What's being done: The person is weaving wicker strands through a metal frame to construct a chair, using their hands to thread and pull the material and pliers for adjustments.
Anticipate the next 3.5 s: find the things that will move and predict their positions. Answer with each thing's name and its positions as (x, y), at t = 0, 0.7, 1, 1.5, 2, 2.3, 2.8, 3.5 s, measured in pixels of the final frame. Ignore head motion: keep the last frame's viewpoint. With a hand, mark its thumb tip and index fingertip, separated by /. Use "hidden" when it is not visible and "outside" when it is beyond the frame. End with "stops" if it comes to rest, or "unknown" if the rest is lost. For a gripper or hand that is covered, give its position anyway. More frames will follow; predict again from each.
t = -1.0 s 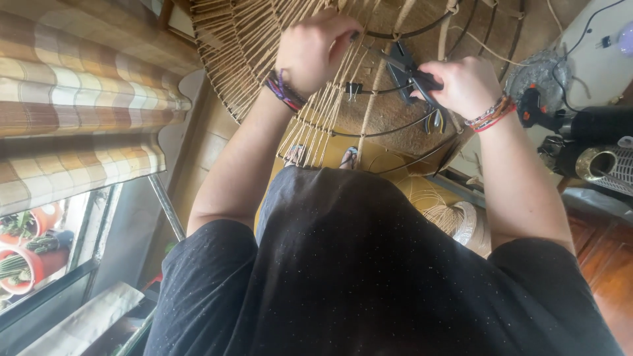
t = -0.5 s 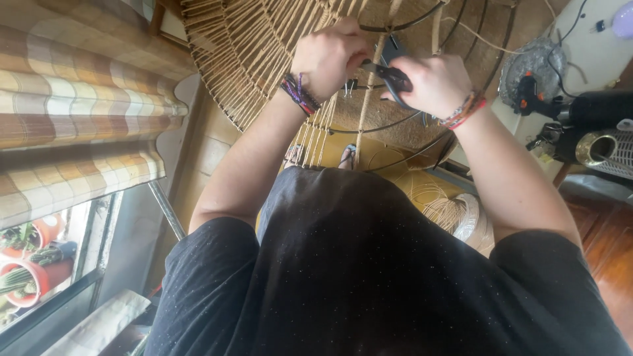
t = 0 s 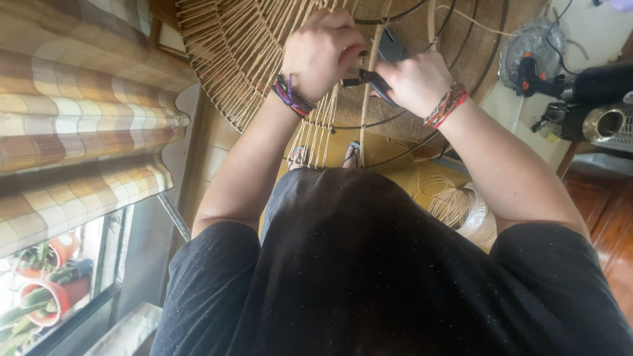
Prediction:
black-handled scissors: (376, 83) (406, 155) (407, 144) (387, 84) (369, 57) (369, 57) hidden hidden
left hand: (362, 44)/(357, 48) (312, 125)/(311, 126) (317, 124)/(327, 118) (354, 105)/(345, 93) (348, 106)/(349, 109) (341, 109)/(343, 110) (333, 85)/(341, 93) (344, 106)/(348, 109)
right hand: (370, 86)/(389, 75) (393, 172)/(409, 160) (400, 167)/(411, 149) (392, 89)/(395, 81) (370, 86)/(367, 68) (355, 81)/(353, 74) (359, 74)/(357, 69) (353, 73)/(349, 76)

